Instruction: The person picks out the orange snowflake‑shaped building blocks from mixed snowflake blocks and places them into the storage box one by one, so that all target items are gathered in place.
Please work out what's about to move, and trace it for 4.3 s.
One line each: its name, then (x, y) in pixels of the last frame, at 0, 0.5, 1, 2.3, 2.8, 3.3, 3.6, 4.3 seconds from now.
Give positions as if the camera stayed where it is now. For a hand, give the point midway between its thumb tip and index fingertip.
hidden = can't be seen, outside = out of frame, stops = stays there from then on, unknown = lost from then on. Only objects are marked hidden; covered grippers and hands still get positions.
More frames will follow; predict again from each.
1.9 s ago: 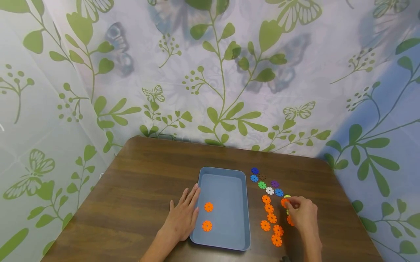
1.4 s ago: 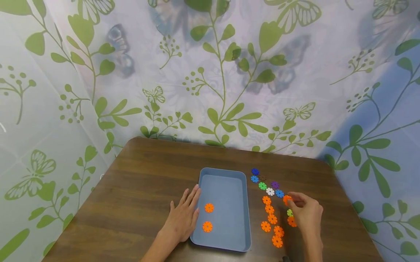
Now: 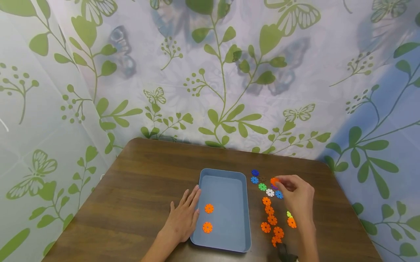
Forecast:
orange snowflake block: (274, 181) (261, 177) (245, 174) (215, 180) (211, 186) (209, 194) (210, 195) (209, 197)
right hand: (281, 182) (265, 178) (249, 175) (218, 180) (214, 185) (211, 192) (212, 194) (212, 196)

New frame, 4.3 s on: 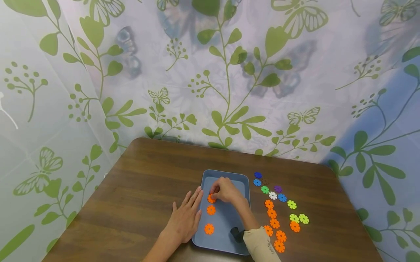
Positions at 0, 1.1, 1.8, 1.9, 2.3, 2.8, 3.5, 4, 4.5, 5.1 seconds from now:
right hand: (214, 198) (214, 200) (214, 201) (214, 201) (213, 201) (212, 196) (217, 178) (244, 169) (277, 175) (300, 203)

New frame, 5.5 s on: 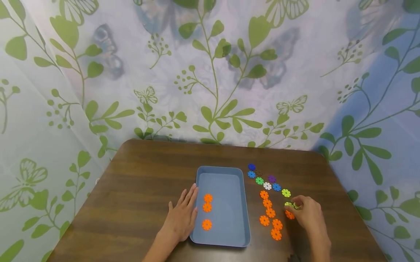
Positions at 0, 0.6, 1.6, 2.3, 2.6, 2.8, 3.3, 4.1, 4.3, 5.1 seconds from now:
orange snowflake block: (289, 214) (290, 212) (290, 212) (287, 200) (284, 190) (280, 183) (263, 172) (235, 164) (229, 163) (212, 173)
right hand: (293, 205) (292, 212) (292, 212) (291, 201) (290, 192) (285, 184) (269, 171) (239, 163) (233, 163) (214, 171)

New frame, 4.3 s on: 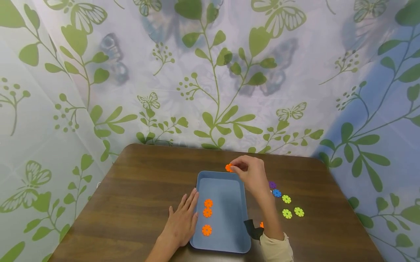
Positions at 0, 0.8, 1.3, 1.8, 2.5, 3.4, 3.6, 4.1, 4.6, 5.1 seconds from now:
orange snowflake block: (230, 167) (213, 177) (207, 182) (205, 188) (208, 194) (210, 198) stops
right hand: (233, 168) (215, 176) (210, 182) (208, 187) (211, 192) (212, 197) (212, 197) (210, 188) (210, 178) (223, 174)

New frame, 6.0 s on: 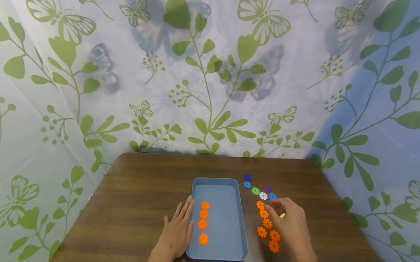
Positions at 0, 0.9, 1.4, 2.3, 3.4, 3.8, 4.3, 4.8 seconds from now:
orange snowflake block: (275, 235) (275, 235) (273, 234) (274, 235) (276, 237) (279, 230) (282, 213) (278, 196)
right hand: (271, 208) (277, 235) (278, 236) (277, 240) (279, 237) (282, 229) (287, 212) (285, 196)

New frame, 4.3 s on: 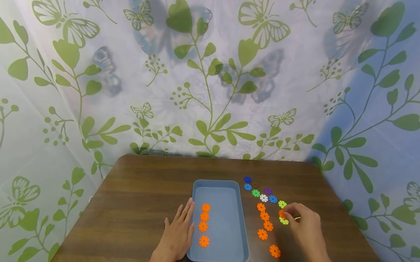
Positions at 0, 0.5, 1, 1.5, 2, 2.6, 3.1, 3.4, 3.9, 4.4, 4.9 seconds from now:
orange snowflake block: (283, 214) (279, 197) (267, 183) (247, 177) (229, 176) (213, 179) (208, 187) (208, 194) (208, 199) stops
right hand: (288, 214) (285, 198) (273, 184) (252, 177) (233, 178) (216, 179) (211, 186) (211, 192) (211, 196) stops

